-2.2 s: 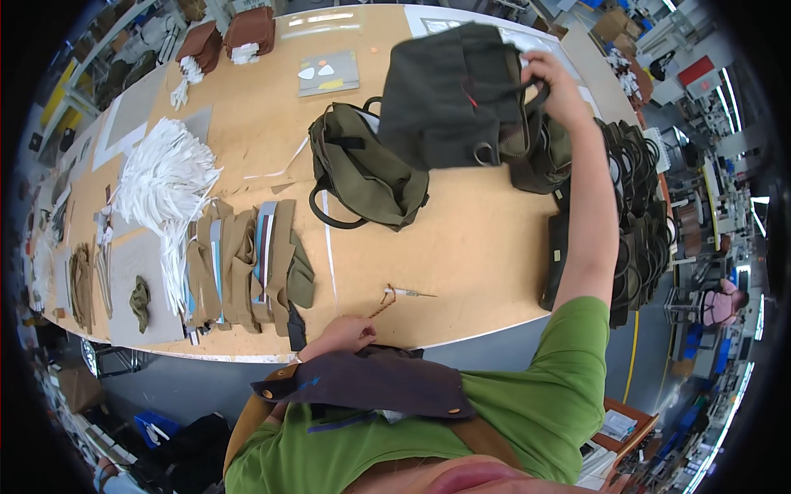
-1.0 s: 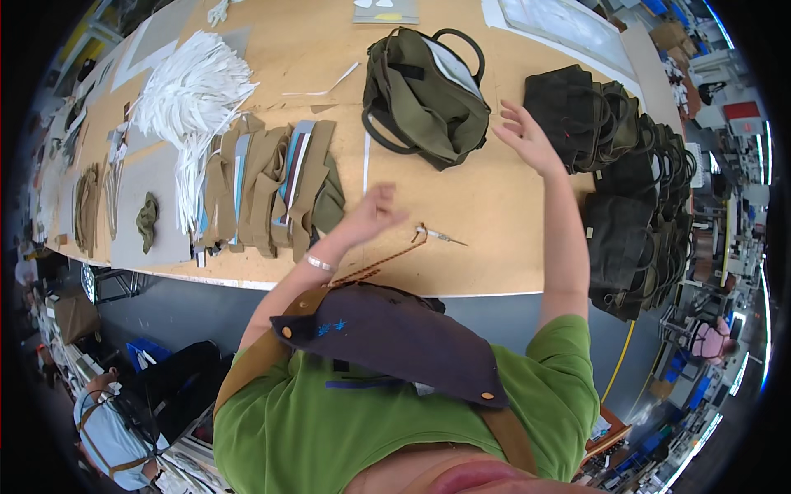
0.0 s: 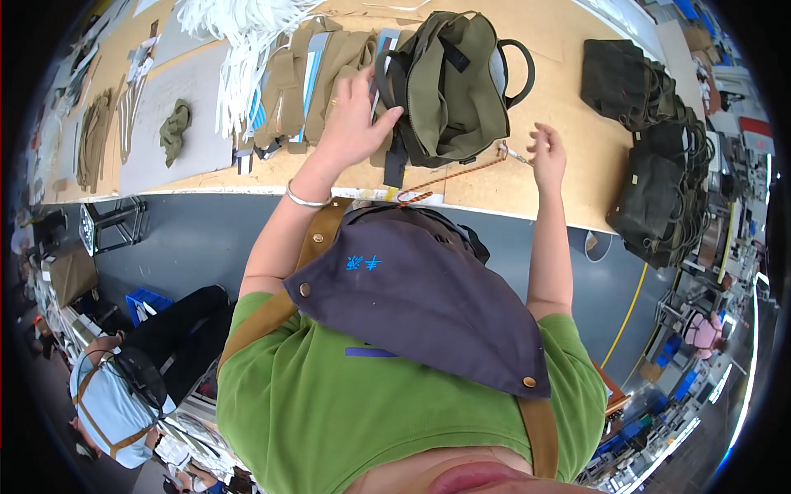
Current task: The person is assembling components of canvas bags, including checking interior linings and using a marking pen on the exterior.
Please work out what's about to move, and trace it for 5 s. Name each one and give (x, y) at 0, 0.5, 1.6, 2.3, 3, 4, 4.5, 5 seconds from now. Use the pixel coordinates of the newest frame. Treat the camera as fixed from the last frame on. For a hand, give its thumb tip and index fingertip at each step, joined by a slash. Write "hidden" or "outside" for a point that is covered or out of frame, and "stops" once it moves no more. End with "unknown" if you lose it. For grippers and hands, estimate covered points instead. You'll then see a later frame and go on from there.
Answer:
olive canvas bag with open zipper: (447, 89) (454, 87) (459, 134) (456, 126) (453, 127) (454, 134) stops
white pen-like awl with orange cord: (517, 156) (526, 174) (538, 164) (539, 142) (538, 141) (531, 109) (549, 150) (544, 144)
left hand: (395, 107)/(390, 77) (425, 139)/(433, 140) (454, 133)/(455, 119) (456, 132)/(457, 118) (458, 133)/(459, 120) (454, 150)/(459, 142) (457, 139)/(465, 125) (459, 139)/(465, 125)
right hand: (527, 143)/(530, 128) (527, 170)/(528, 171) (550, 146)/(514, 145) (538, 115)/(509, 128) (538, 112)/(509, 130) (503, 86)/(493, 121) (561, 126)/(527, 140) (540, 114)/(514, 133)

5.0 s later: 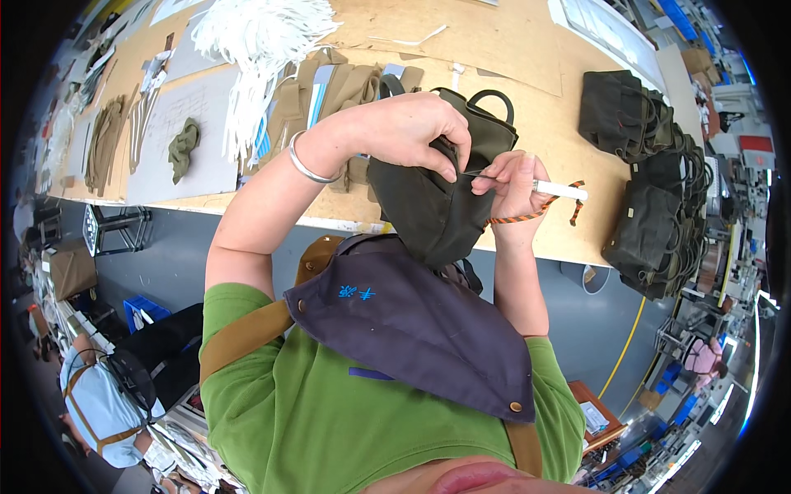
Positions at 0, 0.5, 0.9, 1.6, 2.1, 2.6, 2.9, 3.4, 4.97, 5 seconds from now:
white pen-like awl with orange cord: (531, 185) (530, 187) (528, 186) (496, 210) (496, 208) (494, 207) (494, 205) (491, 204) (481, 208) (480, 208)
left hand: (448, 181)/(455, 167) (448, 184)/(453, 170) (445, 185)/(451, 175) (454, 165)/(451, 154) (455, 166)/(449, 150) (455, 172)/(449, 158) (451, 167)/(446, 156) (453, 168)/(449, 157) (442, 182)/(446, 173) (442, 183)/(446, 174)
right hand: (528, 155)/(503, 175) (522, 154)/(497, 172) (508, 149)/(488, 172) (459, 193)/(472, 177) (458, 188)/(471, 177) (459, 189)/(471, 181) (453, 191)/(468, 179) (454, 186)/(469, 178) (449, 193)/(465, 179) (450, 193)/(465, 180)

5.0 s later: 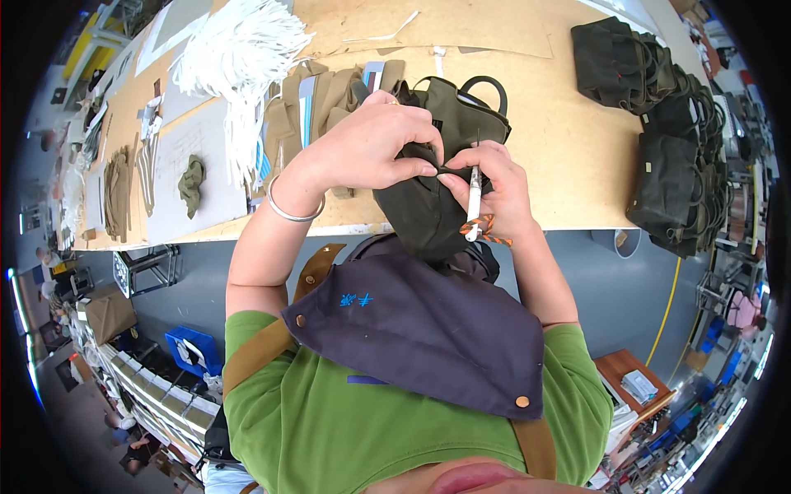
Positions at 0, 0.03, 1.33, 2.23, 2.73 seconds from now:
olive canvas bag with open zipper: (439, 167) (439, 167) (435, 170) (518, 170) (628, 165)
white pen-like awl with orange cord: (475, 191) (474, 191) (503, 188) (547, 285) (629, 274)
left hand: (428, 173)/(431, 163) (428, 174)/(431, 164) (452, 142)/(447, 137) (483, 193)/(499, 195) (605, 204)/(584, 166)
right hand: (440, 182)/(452, 165) (440, 183)/(452, 166) (460, 175)/(469, 173) (518, 256)/(535, 258) (630, 255)/(639, 251)

